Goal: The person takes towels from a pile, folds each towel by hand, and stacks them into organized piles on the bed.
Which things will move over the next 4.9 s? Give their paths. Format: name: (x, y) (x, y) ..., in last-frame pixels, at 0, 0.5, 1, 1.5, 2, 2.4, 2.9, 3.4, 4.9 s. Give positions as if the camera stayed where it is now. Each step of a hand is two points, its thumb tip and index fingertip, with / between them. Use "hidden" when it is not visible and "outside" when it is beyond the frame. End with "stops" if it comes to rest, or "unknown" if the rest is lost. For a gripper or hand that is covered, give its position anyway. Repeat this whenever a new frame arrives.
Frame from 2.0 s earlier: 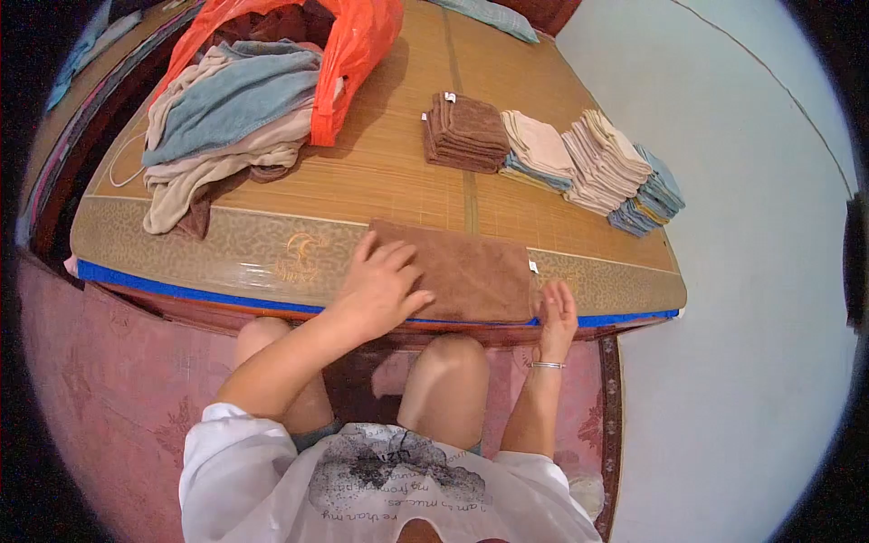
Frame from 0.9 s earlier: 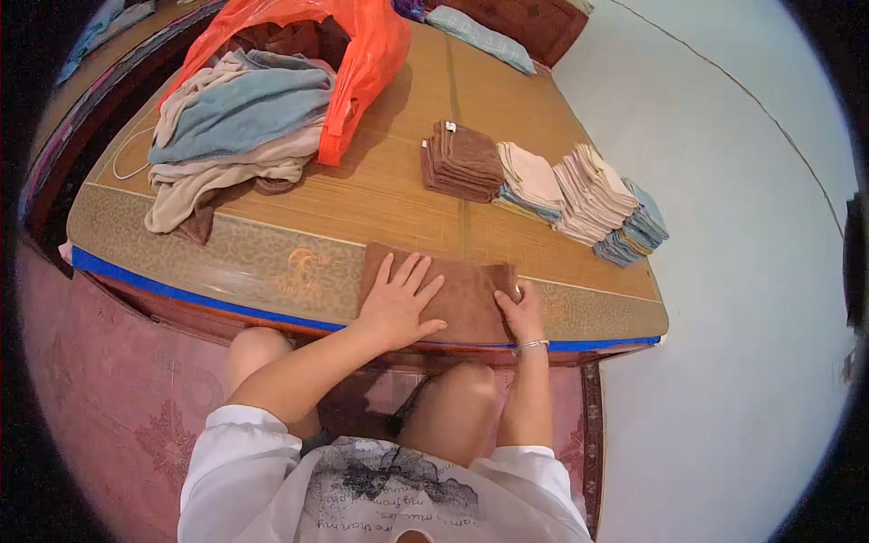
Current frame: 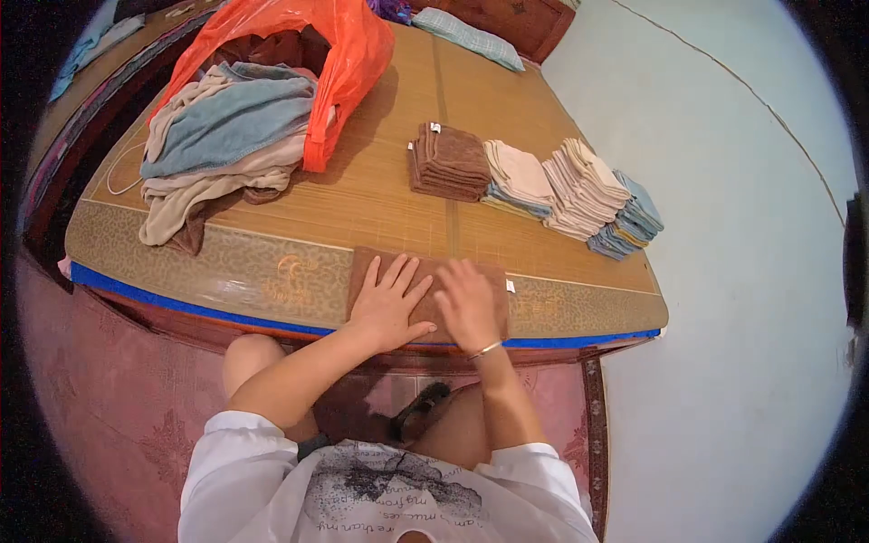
brown towel with white tag: (432, 296) (424, 296) (427, 296) (432, 297) (427, 297) (427, 298) (432, 298) (423, 295) (400, 286)
left hand: (433, 325)/(428, 276) (408, 306)/(385, 252) (438, 330)/(432, 278) (437, 326)/(427, 273) (436, 326)/(428, 274) (436, 327)/(429, 275) (439, 323)/(434, 274) (439, 288)/(441, 259) (379, 264)/(373, 217)
right hand: (443, 293)/(455, 264) (442, 295)/(464, 263) (442, 296)/(462, 265) (464, 306)/(487, 279) (485, 313)/(504, 298) (485, 312)/(500, 309) (490, 305)/(501, 292) (459, 300)/(477, 275) (438, 328)/(432, 295)

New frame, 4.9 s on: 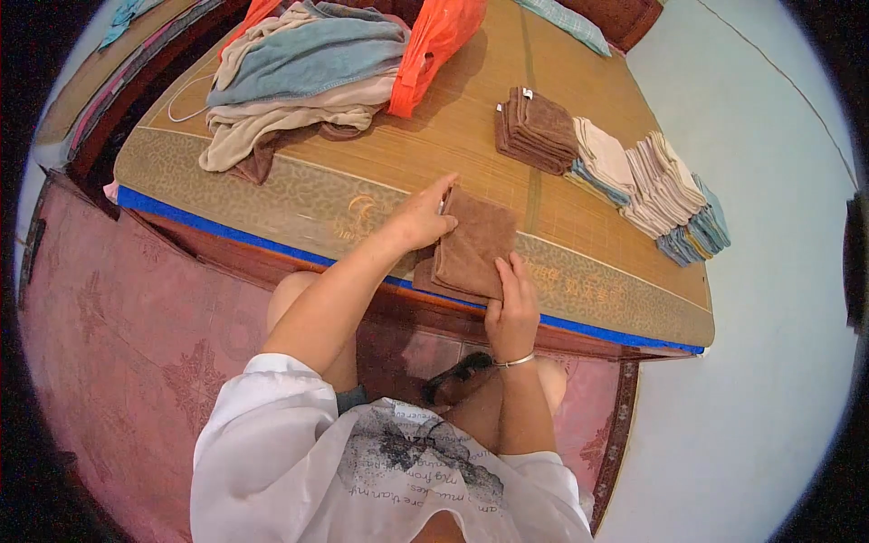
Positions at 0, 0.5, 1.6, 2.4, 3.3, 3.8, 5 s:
brown towel with white tag: (471, 246) (468, 243) (468, 250) (463, 244) (468, 238) (544, 247) (549, 121)
left hand: (453, 221)/(453, 172) (449, 219)/(449, 169) (472, 239)/(464, 195) (444, 203)/(429, 177) (459, 207)/(432, 168) (463, 201)/(453, 181) (492, 265)/(493, 237)
right hand: (502, 296)/(503, 261) (494, 293)/(484, 263) (462, 276)/(487, 234) (442, 296)/(450, 232) (439, 284)/(463, 231) (588, 251)/(574, 234) (519, 138)/(536, 110)

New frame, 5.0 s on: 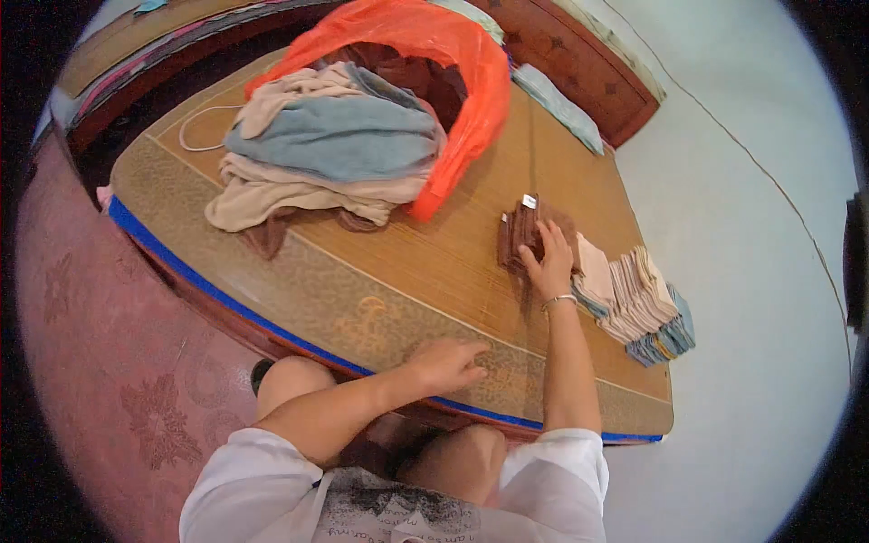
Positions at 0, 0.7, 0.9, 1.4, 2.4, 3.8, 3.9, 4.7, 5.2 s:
brown towel with white tag: (269, 236) (269, 236) (277, 232) (337, 190) (512, 352) (468, 348) (483, 353) (478, 358) (496, 391)
left hand: (483, 373)/(485, 345) (489, 361)/(493, 336) (497, 368)/(502, 342) (493, 343)/(486, 321) (454, 304)/(455, 289) (306, 269)/(305, 260) (340, 266)/(340, 251) (391, 241)/(407, 225) (370, 218)/(363, 206)
right hand: (520, 250)/(538, 224) (361, 236)/(369, 226) (373, 224)/(376, 215) (515, 108)/(496, 97) (510, 367)/(524, 353) (533, 382)/(537, 372) (551, 383)/(555, 371) (549, 387)/(560, 364) (582, 399)/(588, 390)

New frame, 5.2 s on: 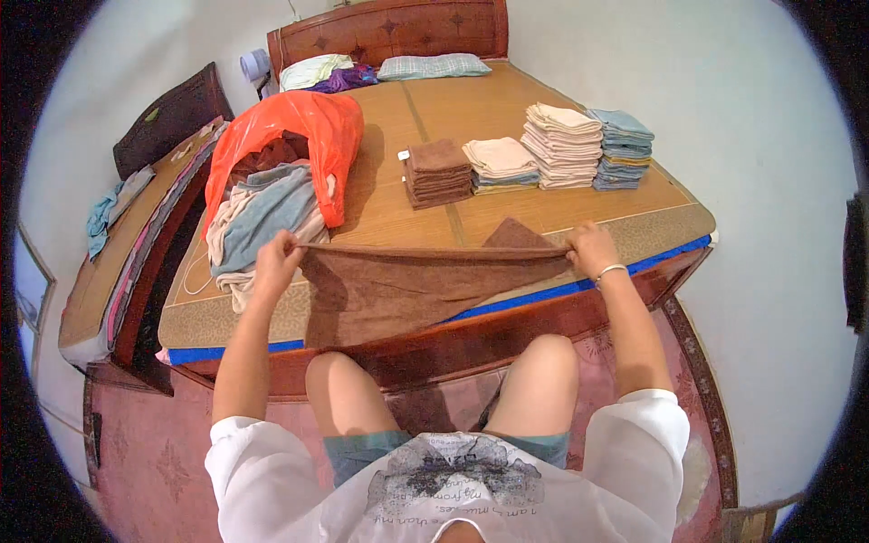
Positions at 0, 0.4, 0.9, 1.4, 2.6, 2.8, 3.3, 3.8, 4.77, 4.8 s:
brown towel with white tag: (414, 285) (420, 260) (426, 293) (428, 293) (427, 285) (424, 283) (422, 284) (415, 285) stops
left hand: (301, 248)/(294, 245) (229, 229)/(232, 229) (247, 242)/(250, 245) (301, 253)/(299, 252) (341, 256)/(328, 240) (351, 280)/(340, 259) (332, 280)/(319, 263) (327, 364)/(331, 368) (352, 356)/(353, 361) (352, 358)/(353, 363)
right hand: (571, 254)/(570, 244) (624, 180)/(622, 171) (591, 184)/(592, 182) (545, 217)/(547, 216) (508, 225)/(523, 200) (485, 268)/(492, 237) (499, 249)/(510, 224) (396, 276)/(396, 246) unknown

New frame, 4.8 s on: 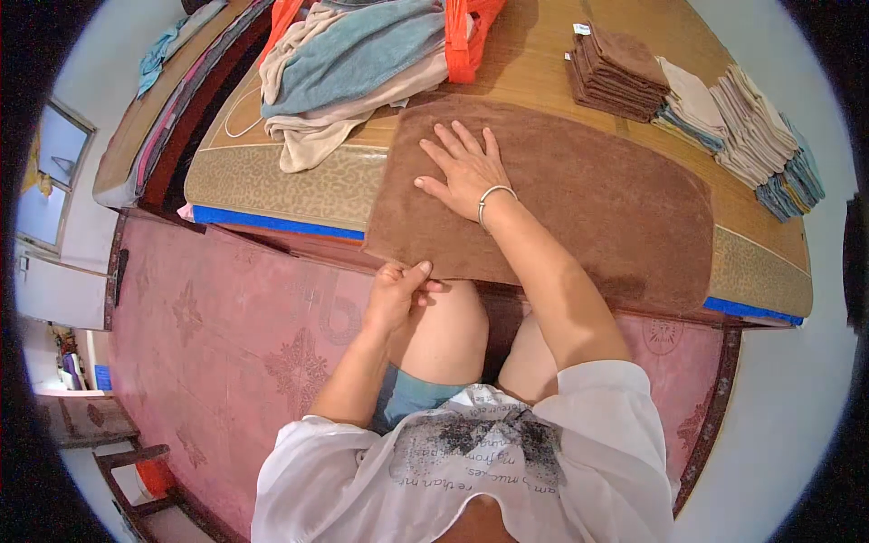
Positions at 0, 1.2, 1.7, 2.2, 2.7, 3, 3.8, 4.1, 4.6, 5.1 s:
brown towel with white tag: (543, 201) (547, 201) (546, 200) (541, 199) (555, 204) (567, 208) (565, 244) (572, 256) (548, 209) (546, 209)
left hand: (430, 266)/(429, 271) (476, 300)/(488, 315) (353, 250)/(362, 252) (352, 256)/(364, 271) (363, 237)/(358, 228) (363, 244)/(366, 246) (316, 252)/(314, 260) (304, 242)/(305, 222) (361, 159)/(365, 151) (383, 141)/(384, 133)

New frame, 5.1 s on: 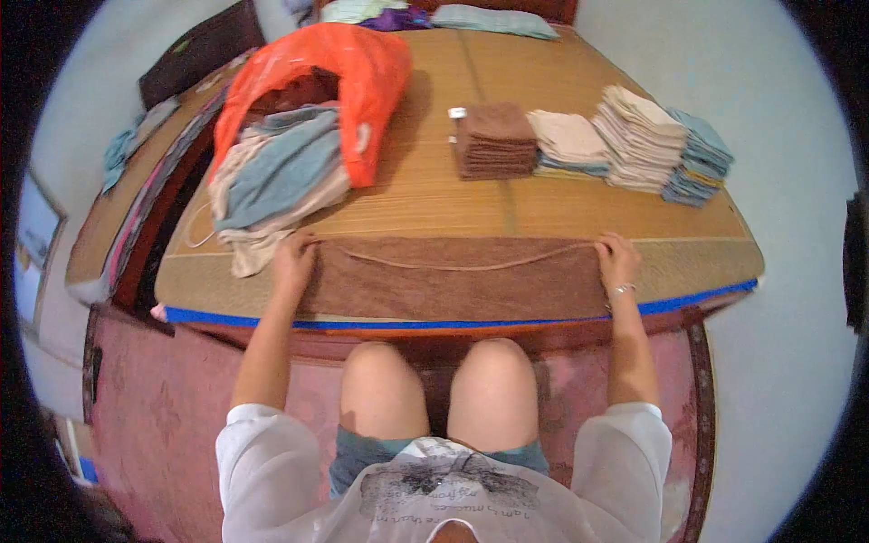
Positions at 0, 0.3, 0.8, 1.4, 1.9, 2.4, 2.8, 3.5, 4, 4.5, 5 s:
left hand: (313, 246)/(313, 239) (312, 246)/(309, 238) (308, 248)/(306, 244) (300, 248)/(297, 239) (249, 255)/(248, 238) (283, 254)/(282, 247) (301, 263)/(294, 245) (289, 253)/(286, 247) (396, 267)/(396, 259) (347, 262)/(335, 230) (440, 304)/(436, 261)
right hand: (599, 244)/(602, 241) (592, 246)/(594, 243) (596, 248)/(605, 242) (601, 242)/(603, 236) (666, 239)/(665, 230) (613, 234)/(615, 222) (607, 239)/(610, 231) (605, 233)/(606, 229) (560, 252)/(565, 239) (524, 276)/(534, 245) (458, 314)/(465, 269)

